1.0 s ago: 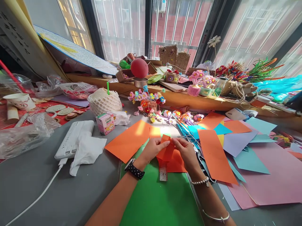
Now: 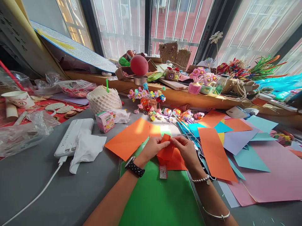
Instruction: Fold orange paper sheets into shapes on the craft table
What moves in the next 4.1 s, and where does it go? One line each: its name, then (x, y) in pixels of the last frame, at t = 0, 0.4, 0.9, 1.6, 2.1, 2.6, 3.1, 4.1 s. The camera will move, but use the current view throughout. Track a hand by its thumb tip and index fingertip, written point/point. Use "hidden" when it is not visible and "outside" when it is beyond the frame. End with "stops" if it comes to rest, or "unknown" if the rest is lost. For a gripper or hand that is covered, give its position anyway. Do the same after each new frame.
small folded orange paper: (166, 148) (166, 149) (166, 148) (164, 145) (173, 131) (168, 130) (166, 127) (171, 131)
left hand: (171, 142)/(169, 147) (172, 144)/(169, 149) (171, 142)/(167, 148) (169, 139)/(166, 145) (161, 130)/(155, 123) (167, 135)/(166, 138) (166, 134)/(166, 135) (169, 138)/(163, 128)
right hand: (171, 139)/(170, 140) (172, 137)/(171, 143) (172, 139)/(172, 146) (171, 138)/(172, 147) (183, 133)/(182, 137) (170, 139)/(171, 144) (176, 137)/(174, 131) (174, 139)/(172, 141)

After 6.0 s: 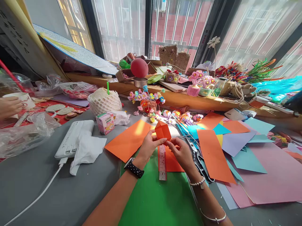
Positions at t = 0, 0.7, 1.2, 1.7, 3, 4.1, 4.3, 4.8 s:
small folded orange paper: (163, 132) (163, 134) (162, 135) (160, 134) (167, 142) stops
left hand: (168, 139)/(161, 131) (168, 139)/(163, 134) (168, 140)/(163, 135) (167, 138)/(162, 135) (164, 139)/(162, 137) (165, 139)/(167, 140) (164, 136)/(166, 140) (164, 140)/(165, 136)
right hand: (168, 141)/(167, 145) (168, 141)/(169, 148) (169, 140)/(170, 148) (167, 140)/(168, 148) (175, 141)/(174, 145) (177, 143)/(172, 140) (177, 143)/(171, 139) (175, 142)/(171, 136)

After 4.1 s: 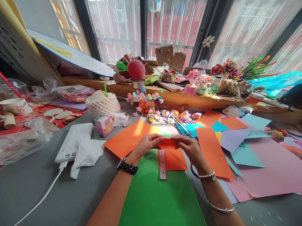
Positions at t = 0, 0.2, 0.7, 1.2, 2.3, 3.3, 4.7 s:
right hand: (176, 142)/(171, 139) (176, 142)/(170, 139) (174, 141)/(171, 136) (175, 143)/(169, 140) (169, 141)/(167, 144) stops

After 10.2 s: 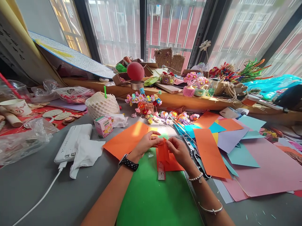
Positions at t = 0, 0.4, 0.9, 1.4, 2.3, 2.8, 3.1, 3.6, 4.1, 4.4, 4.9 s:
small folded orange paper: (163, 153) (162, 157) (163, 140) (165, 140) (167, 142) (166, 142) (165, 143) stops
left hand: (165, 140)/(161, 136) (167, 145)/(165, 139) (165, 144)/(162, 139) (163, 141)/(162, 138) (164, 140)/(165, 140) (165, 141)/(163, 141) (165, 144)/(165, 142) stops
right hand: (167, 141)/(168, 147) (166, 142)/(166, 145) (172, 137)/(171, 140) (171, 139)/(170, 139) (173, 142)/(168, 139) (169, 142)/(167, 139) (167, 143)/(166, 144) stops

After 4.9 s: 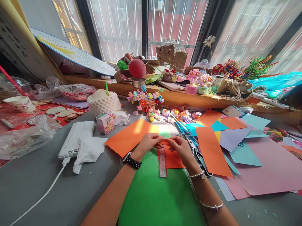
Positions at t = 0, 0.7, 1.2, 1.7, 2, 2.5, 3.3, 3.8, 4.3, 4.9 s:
small folded orange paper: (165, 142) (164, 140) (163, 143) (164, 149) (164, 150) (164, 149) (163, 140) (163, 141) (164, 142) (162, 139)
left hand: (167, 139)/(165, 141) (166, 137)/(165, 138) (167, 138)/(166, 141) (170, 144)/(169, 146) (170, 144)/(168, 147) (169, 144)/(166, 147) (167, 139)/(165, 139) (167, 138)/(165, 140) (167, 140)/(165, 136) (165, 136)/(159, 130)
right hand: (168, 139)/(168, 141) (167, 139)/(169, 146) (167, 139)/(168, 148) (169, 138)/(168, 143) (169, 138)/(168, 143) (167, 139)/(167, 144) (165, 141)/(164, 147) (166, 141)/(166, 146) (165, 142)/(165, 147) (164, 142)/(165, 149)

